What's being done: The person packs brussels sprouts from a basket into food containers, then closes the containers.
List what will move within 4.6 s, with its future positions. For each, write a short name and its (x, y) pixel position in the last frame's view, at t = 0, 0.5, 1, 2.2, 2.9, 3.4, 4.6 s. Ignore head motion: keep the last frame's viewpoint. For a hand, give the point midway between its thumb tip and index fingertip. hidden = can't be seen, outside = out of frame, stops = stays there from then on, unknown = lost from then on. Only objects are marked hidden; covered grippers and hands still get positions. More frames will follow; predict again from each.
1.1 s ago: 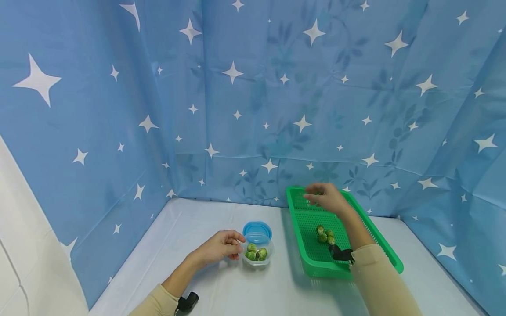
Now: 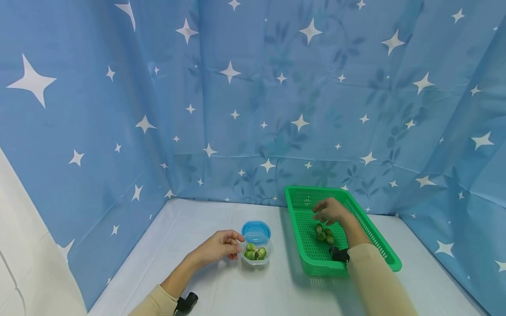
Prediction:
brussels sprout: (321, 236) (321, 236) (321, 236) (320, 239) (319, 240) (315, 232) (304, 208)
right hand: (318, 215) (320, 223) (323, 230) (324, 236) (323, 237) (317, 229) (307, 206)

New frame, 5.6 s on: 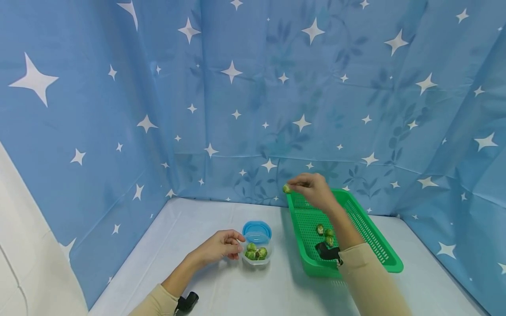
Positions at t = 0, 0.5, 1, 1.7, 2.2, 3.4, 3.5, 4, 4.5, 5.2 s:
brussels sprout: (287, 189) (274, 196) (266, 206) (260, 221) (259, 232) (259, 250) (259, 251) (260, 252) stops
right hand: (293, 186) (280, 194) (270, 203) (265, 218) (264, 228) (262, 246) (262, 246) (264, 248) stops

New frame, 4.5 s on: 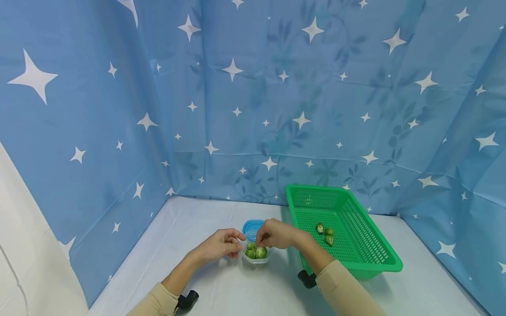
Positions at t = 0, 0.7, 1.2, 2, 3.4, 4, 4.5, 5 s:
right hand: (262, 248) (263, 250) (263, 251) (264, 255) (263, 251) (260, 231) (259, 223) (263, 212)

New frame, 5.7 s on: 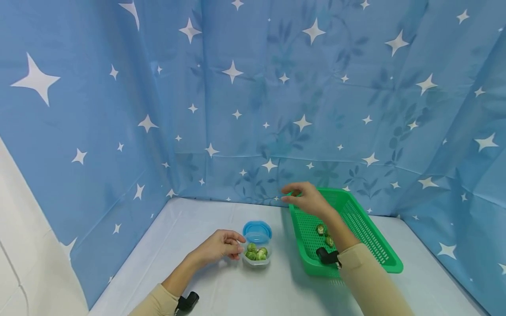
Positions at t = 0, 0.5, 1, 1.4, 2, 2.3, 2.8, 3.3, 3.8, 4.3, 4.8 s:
right hand: (285, 196) (305, 197) (310, 202) (316, 210) (321, 220) (320, 223) (320, 227) (319, 228) (319, 232) stops

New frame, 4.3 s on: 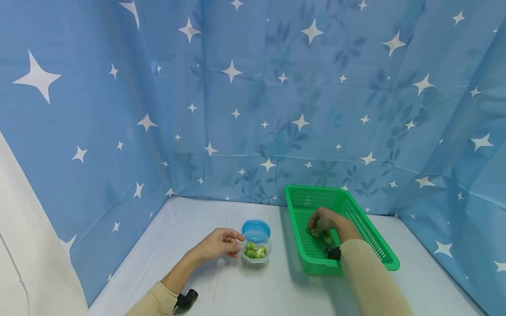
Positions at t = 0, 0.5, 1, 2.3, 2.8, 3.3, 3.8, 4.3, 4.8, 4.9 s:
brussels sprout: (315, 232) (314, 233) (308, 218) (291, 195) (278, 191) (267, 194) (259, 200) (255, 209) (252, 219) (251, 222)
right hand: (316, 232) (316, 233) (311, 219) (294, 195) (280, 192) (268, 196) (262, 201) (257, 211) (255, 222) (254, 224)

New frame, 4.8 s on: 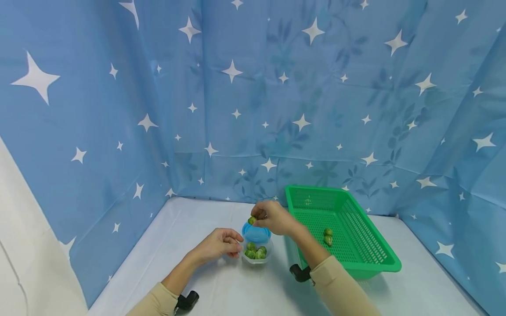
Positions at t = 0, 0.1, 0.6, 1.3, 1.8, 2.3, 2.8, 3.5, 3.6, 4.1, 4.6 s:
brussels sprout: (252, 220) (251, 223) (250, 233) (248, 242) stops
right hand: (255, 223) (255, 225) (252, 235) (252, 243) (252, 246) (250, 246) (250, 246) (250, 246) (249, 246) (250, 243) (250, 231)

